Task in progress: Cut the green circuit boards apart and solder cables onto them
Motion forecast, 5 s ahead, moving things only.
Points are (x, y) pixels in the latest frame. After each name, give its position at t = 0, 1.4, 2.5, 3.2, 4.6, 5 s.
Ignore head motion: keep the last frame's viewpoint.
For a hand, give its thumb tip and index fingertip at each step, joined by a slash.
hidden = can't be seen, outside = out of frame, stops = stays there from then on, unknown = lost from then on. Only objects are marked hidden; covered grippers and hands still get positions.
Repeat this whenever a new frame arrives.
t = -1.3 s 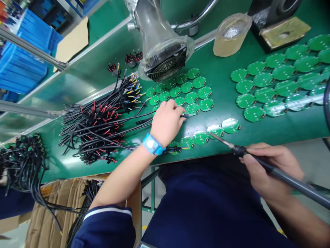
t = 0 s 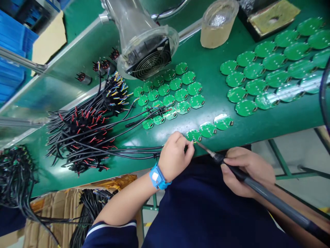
soldering iron: (253, 184) (248, 172) (281, 165) (299, 176) (286, 171) (278, 169)
long black cable with yellow and blue leads: (139, 147) (139, 150) (147, 147) stops
long black cable with yellow and blue leads: (121, 134) (121, 134) (121, 133) (146, 142) (156, 142) (155, 142)
left hand: (192, 143)/(191, 148) (191, 141)/(188, 146) (168, 104)/(166, 106) (198, 134)/(202, 127) (208, 135)/(207, 137) (208, 134)/(207, 137)
right hand: (221, 166)/(225, 164) (218, 158)/(222, 154) (246, 150)/(255, 147) (258, 160)/(271, 154) (249, 157)/(256, 151) (242, 155)/(250, 149)

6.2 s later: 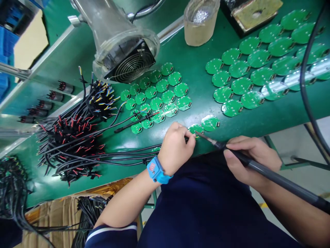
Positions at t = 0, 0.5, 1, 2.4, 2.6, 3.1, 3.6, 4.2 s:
soldering iron: (255, 165) (272, 159) (266, 147) (284, 164) (297, 161) (279, 161) (285, 155) (283, 155)
long black cable with yellow and blue leads: (107, 128) (107, 128) (96, 135) (128, 142) (129, 143) stops
left hand: (192, 135)/(193, 141) (192, 134)/(190, 141) (141, 113)/(141, 112) (210, 128)/(207, 134) (209, 129)/(207, 134) (208, 128)/(206, 134) (206, 127)/(206, 131) (204, 125)/(205, 130)
right hand: (224, 152)/(228, 148) (241, 146)/(250, 144) (242, 136)/(251, 137) (246, 150)/(254, 146) (255, 148)/(264, 144) (242, 148)/(249, 143) (245, 144)/(256, 139) (245, 142)/(254, 138)

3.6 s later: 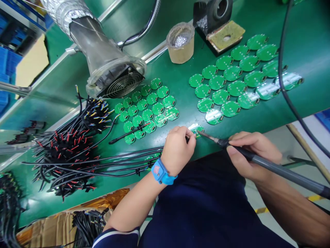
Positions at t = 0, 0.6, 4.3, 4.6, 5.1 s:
soldering iron: (257, 160) (255, 160) hidden hidden (206, 154)
bunch of short black cables with red leads: hidden hidden (49, 177) (33, 179) (118, 138)
left hand: (193, 136)/(193, 140) (191, 133)/(192, 138) (46, 182)/(42, 181) (30, 184)/(26, 175) (118, 143)/(117, 131)

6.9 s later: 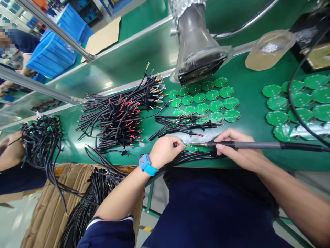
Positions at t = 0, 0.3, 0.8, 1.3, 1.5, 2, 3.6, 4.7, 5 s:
soldering iron: (242, 145) (240, 146) (236, 147) (237, 143) (236, 143) (235, 144) (251, 142) (262, 142) (265, 142)
short black cable with red leads: (178, 145) (178, 144) (178, 144) (178, 144) (166, 148) (163, 151) (162, 157) (166, 149) (168, 147)
short black cable with red leads: hidden hidden hidden hidden hidden hidden hidden (191, 131) (168, 154)
left hand: (184, 146)/(183, 149) (184, 145)/(181, 149) (183, 145)/(180, 149) (186, 145)/(180, 151) (185, 145)/(181, 150) (186, 145)/(182, 150) (185, 145)/(182, 150) (206, 125)/(208, 125) (200, 146)/(195, 149)
right hand: (214, 145)/(216, 143) (212, 147)/(213, 144) (213, 148)/(213, 144) (214, 146)/(214, 143) (214, 146)/(213, 143) (213, 146)/(213, 143) (246, 140)/(252, 137) unknown

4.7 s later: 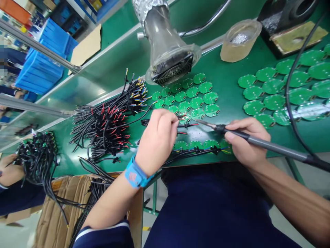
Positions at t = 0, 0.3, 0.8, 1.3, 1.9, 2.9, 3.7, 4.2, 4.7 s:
soldering iron: (236, 135) (239, 135) (237, 135) (235, 136) (237, 135) (239, 136) (235, 137) (248, 134) (266, 138)
short black cable with red leads: (168, 132) (154, 156) stops
left hand: (180, 125)/(183, 125) (184, 145)/(180, 149) (185, 144)/(181, 148) (184, 143)/(181, 148) (184, 143)/(181, 148) (184, 143)/(181, 148) (184, 145)/(182, 149) (183, 145)/(181, 150) (186, 132)/(184, 131)

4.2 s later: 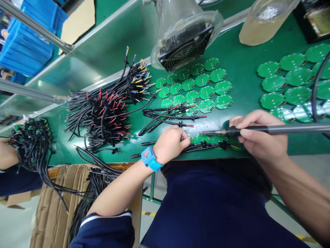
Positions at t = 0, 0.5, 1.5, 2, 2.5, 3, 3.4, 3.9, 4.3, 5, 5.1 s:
soldering iron: (268, 130) (290, 134) (284, 136) (289, 133) (284, 131) (285, 133) (296, 131) (308, 141) (311, 141) (287, 149) (286, 150)
short black cable with red leads: hidden (183, 117) (193, 137) (193, 137) (195, 136) (196, 137) (196, 138) (185, 139) (181, 144) hidden hidden
left hand: (188, 138)/(185, 144) (192, 124)/(190, 123) (205, 136)/(204, 140) (204, 137)/(203, 140) (206, 138)/(205, 142) (204, 137)/(204, 142) (204, 137)/(203, 143) (214, 146)/(212, 140) (219, 172)/(228, 161) (203, 138)/(200, 142) (203, 138)/(200, 142)
right hand: (239, 130)/(241, 128) (256, 131)/(260, 126) (247, 135)/(247, 135) (250, 134)/(251, 131) (248, 134)/(246, 133) (248, 135)/(246, 134) (255, 132)/(257, 131) (265, 135)/(266, 131) (265, 135)/(266, 131) (248, 145)/(247, 142) (248, 146)/(248, 143)

